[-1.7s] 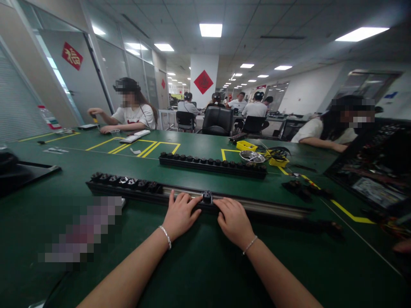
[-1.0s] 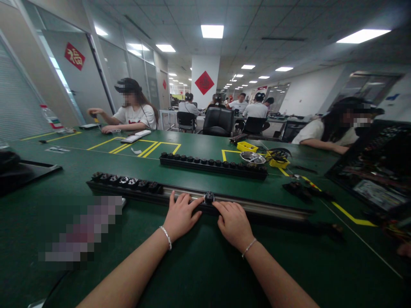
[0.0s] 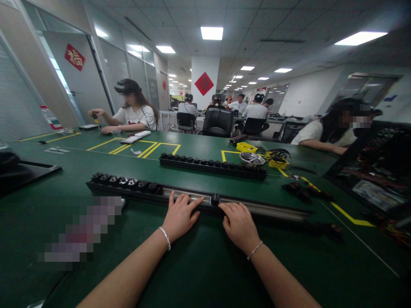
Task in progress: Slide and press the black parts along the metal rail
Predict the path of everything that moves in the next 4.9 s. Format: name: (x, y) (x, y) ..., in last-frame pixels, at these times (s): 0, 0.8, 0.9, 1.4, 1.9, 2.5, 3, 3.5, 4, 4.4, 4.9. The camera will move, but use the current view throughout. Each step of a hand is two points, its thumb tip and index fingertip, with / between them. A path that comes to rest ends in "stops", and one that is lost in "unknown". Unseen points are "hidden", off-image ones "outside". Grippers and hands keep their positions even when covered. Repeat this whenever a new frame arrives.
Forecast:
small black square part: (215, 199) (221, 201) (222, 201) (226, 202) (229, 202) (231, 203) (233, 203) (236, 203) (238, 204) (240, 204) (243, 205)
right hand: (227, 216)/(218, 206) (233, 215)/(224, 207) (234, 215)/(225, 207) (236, 215)/(229, 208) (238, 214)/(232, 210) (238, 213)/(234, 212) (238, 212)/(236, 213) (232, 204)/(237, 196) (233, 203)/(235, 198) (236, 203)/(237, 199) (239, 204)/(240, 199)

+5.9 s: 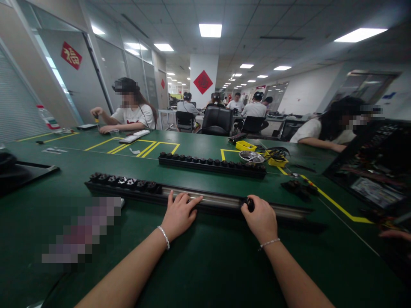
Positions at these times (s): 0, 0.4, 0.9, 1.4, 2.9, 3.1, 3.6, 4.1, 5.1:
small black square part: (250, 204) (250, 204) (254, 204) (257, 204) (262, 204) (262, 204) (264, 204) (268, 205) (274, 206)
right hand: (246, 203)/(247, 199) (247, 204)/(248, 200) (250, 204)/(251, 200) (254, 205)/(256, 200) (256, 203)/(261, 201) (256, 202)/(261, 200) (259, 203)/(263, 196) (265, 204)/(268, 196) (270, 204)/(273, 197)

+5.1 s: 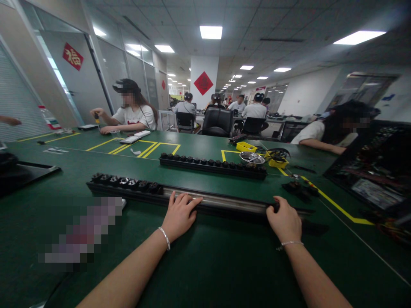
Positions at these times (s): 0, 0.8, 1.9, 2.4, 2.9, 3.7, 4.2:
small black square part: (275, 207) (279, 207) (284, 208) (285, 207) (290, 208) (295, 209) (301, 210)
right hand: (271, 205)/(274, 198) (276, 207)/(279, 198) (280, 207)/(283, 199) (281, 206)/(285, 199) (287, 207)/(289, 200) (289, 208)/(294, 201) (296, 209)/(301, 203)

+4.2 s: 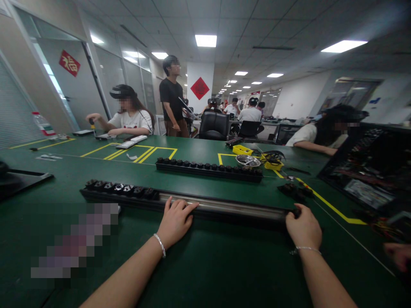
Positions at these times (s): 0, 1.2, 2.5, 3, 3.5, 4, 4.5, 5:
small black square part: (296, 212) (311, 216) (332, 220) (320, 207) (319, 212) stops
left hand: (190, 215)/(198, 204) (188, 213)/(198, 205) (189, 214)/(198, 204) (183, 207)/(187, 197) (169, 199)/(166, 190) (167, 199)/(165, 192) (163, 197)/(159, 189) (163, 197)/(162, 191)
right hand: (291, 211)/(296, 205) (302, 213)/(311, 210) (322, 216)/(326, 216) (309, 206)/(314, 207) (329, 219)/(325, 218) (250, 210)/(249, 201) stops

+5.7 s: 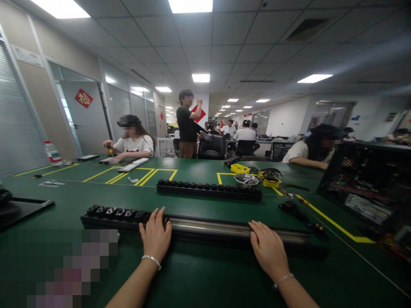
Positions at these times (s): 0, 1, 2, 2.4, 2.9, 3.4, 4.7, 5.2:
small black square part: (161, 219) (164, 219) (175, 220) (179, 221) (180, 221) (181, 221) (195, 223) (200, 223)
left hand: (165, 220)/(163, 209) (166, 220)/(162, 212) (177, 222)/(174, 213) (179, 222)/(177, 213) (180, 225)/(179, 216) (180, 226)/(179, 220) (189, 233)/(191, 225) (192, 239)/(195, 225)

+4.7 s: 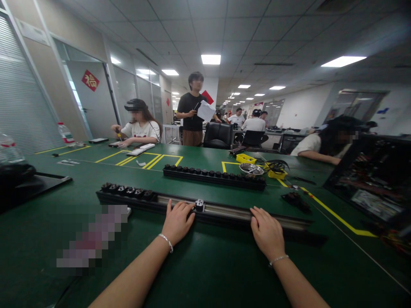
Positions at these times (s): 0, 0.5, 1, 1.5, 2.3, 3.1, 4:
small black square part: (199, 205) (204, 206) (207, 207) (208, 206) (212, 207) (220, 209) (221, 209)
right hand: (254, 217)/(251, 210) (254, 217)/(250, 209) (219, 211)/(220, 204) (206, 207)/(210, 203) (211, 208)/(212, 204) (219, 209)/(220, 206) (220, 209)/(221, 205)

